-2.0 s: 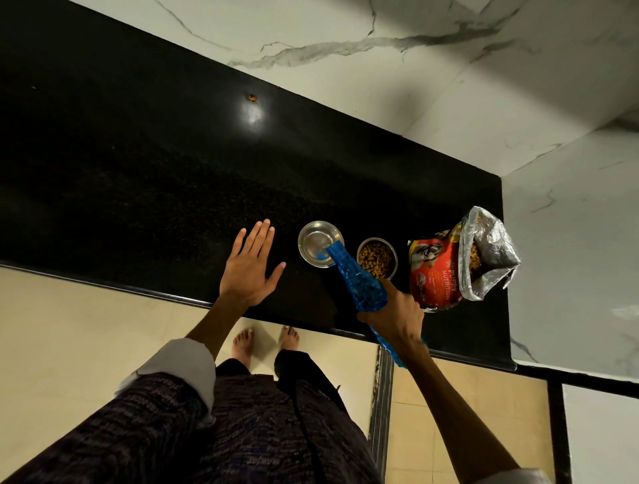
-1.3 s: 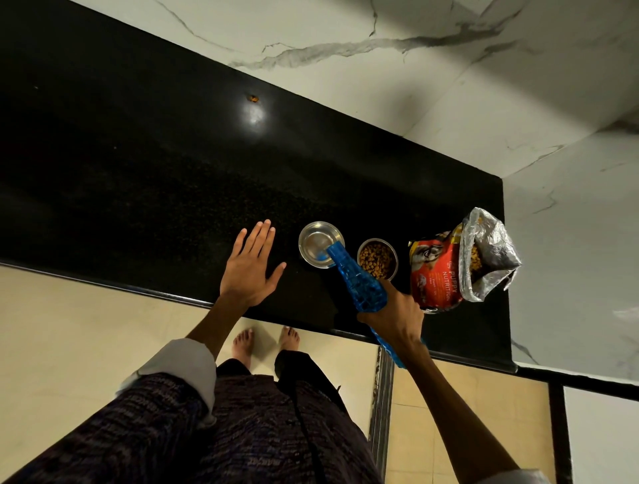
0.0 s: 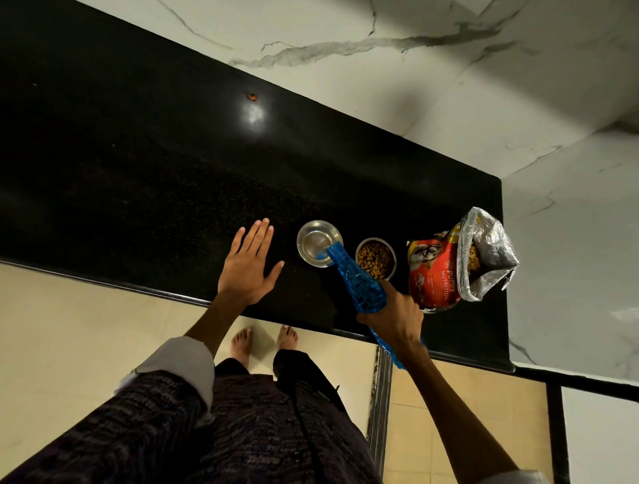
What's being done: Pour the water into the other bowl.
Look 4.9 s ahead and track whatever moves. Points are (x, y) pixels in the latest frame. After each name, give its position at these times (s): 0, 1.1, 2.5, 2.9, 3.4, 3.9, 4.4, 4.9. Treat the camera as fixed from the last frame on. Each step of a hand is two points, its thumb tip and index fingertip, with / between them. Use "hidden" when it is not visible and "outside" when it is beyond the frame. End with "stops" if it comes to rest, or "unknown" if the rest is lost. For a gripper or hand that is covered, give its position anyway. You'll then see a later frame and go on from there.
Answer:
blue plastic water bottle: (368, 296) (366, 296) (368, 299) (369, 299) (369, 299) (370, 299) (369, 291) (340, 261)
right hand: (357, 312)/(379, 281) (356, 312)/(377, 281) (356, 314)/(378, 283) (357, 315)/(380, 282) (357, 314)/(380, 282) (356, 314)/(380, 281) (351, 303)/(380, 271) (317, 277)/(347, 238)

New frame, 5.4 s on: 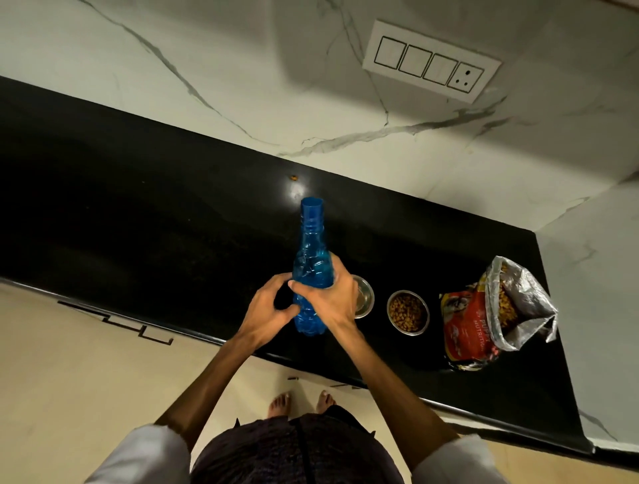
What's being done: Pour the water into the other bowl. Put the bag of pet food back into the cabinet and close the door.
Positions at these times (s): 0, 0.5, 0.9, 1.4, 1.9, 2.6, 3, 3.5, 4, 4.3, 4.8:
blue plastic water bottle: (313, 269) (303, 259) (306, 259) (312, 253) (312, 253) (312, 253) (312, 253) hidden hidden hidden hidden
left hand: (298, 306)/(297, 277) (300, 290)/(289, 258) (301, 291)/(286, 262) (334, 290)/(337, 289) (421, 259)/(430, 257) outside/(622, 143) outside outside outside outside outside
right hand: (290, 284)/(319, 253) (279, 275)/(308, 241) (285, 281)/(314, 245) (331, 274)/(348, 250) (437, 246)/(438, 233) outside outside outside outside outside outside

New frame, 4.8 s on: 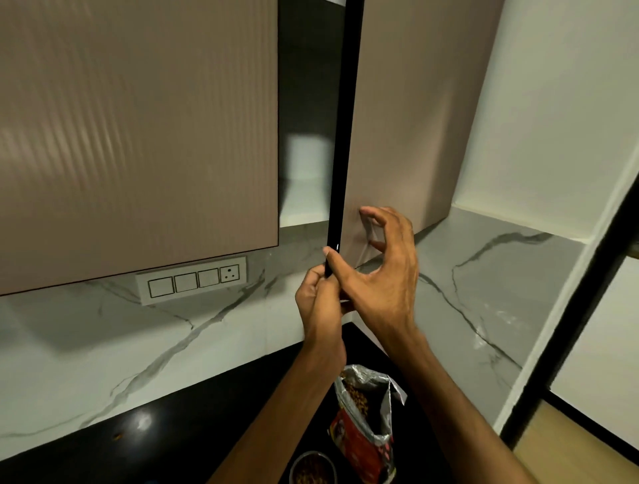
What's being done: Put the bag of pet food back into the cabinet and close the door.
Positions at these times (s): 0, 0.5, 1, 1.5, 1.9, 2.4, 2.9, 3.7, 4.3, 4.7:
taupe cabinet door with white inner face: (414, 120) (463, 134) (524, 169) (609, 163) outside (638, 150) (628, 151) (609, 155) (610, 160) (596, 192)
left hand: (337, 275)/(349, 269) (397, 301)/(397, 294) (483, 320)/(467, 299) (606, 374)/(579, 307) outside outside outside outside outside (615, 361)/(599, 312)
right hand: (330, 247)/(364, 209) (387, 266)/(425, 222) (475, 293)/(512, 249) (597, 317)/outside outside outside outside outside outside outside

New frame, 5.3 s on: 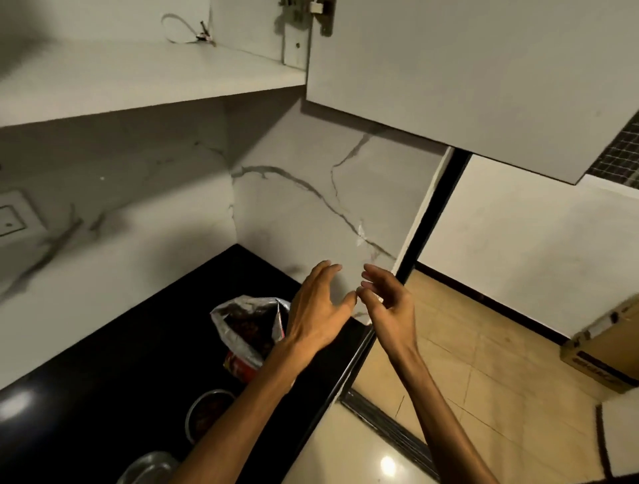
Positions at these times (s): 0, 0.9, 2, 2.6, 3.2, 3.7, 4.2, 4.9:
red and black pet food bag: (252, 336) (252, 336) (259, 343) (262, 334) (258, 291) (255, 245) (261, 195) (281, 59)
left hand: (356, 291)/(339, 261) (227, 354)/(228, 352) (232, 358)/(244, 353) (244, 345)/(242, 343) (236, 311)/(232, 298) (224, 256)/(218, 249) (225, 191)/(224, 194) (245, 18)/(234, 48)
right hand: (362, 288)/(365, 264) (304, 333)/(296, 326) (279, 341)/(271, 335) (284, 337)/(273, 326) (281, 294)/(270, 281) (280, 254)/(271, 234) (294, 194)/(277, 178) (327, 58)/(309, 64)

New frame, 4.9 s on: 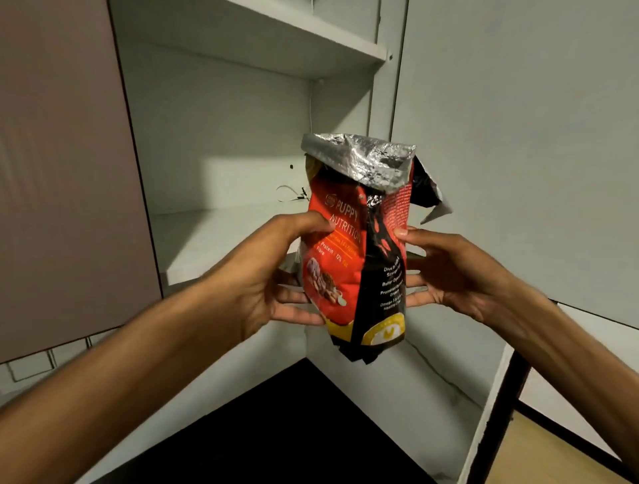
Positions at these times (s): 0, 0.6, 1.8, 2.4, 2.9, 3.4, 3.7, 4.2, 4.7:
red and black pet food bag: (357, 247) (337, 161) (286, 176) (287, 175) (281, 172) stops
left hand: (335, 231)/(325, 237) (315, 142)/(316, 153) (270, 164)/(269, 174) (275, 164)/(268, 172) (296, 167)/(295, 176) (340, 182)/(340, 182) (393, 205)/(399, 206) (534, 250)/(523, 236) outside
right hand: (393, 242)/(379, 240) (372, 153)/(358, 158) (302, 172)/(302, 180) (316, 175)/(314, 179) (319, 171)/(317, 175) (345, 177)/(337, 182) (400, 197)/(385, 197) (538, 245)/(514, 235) outside

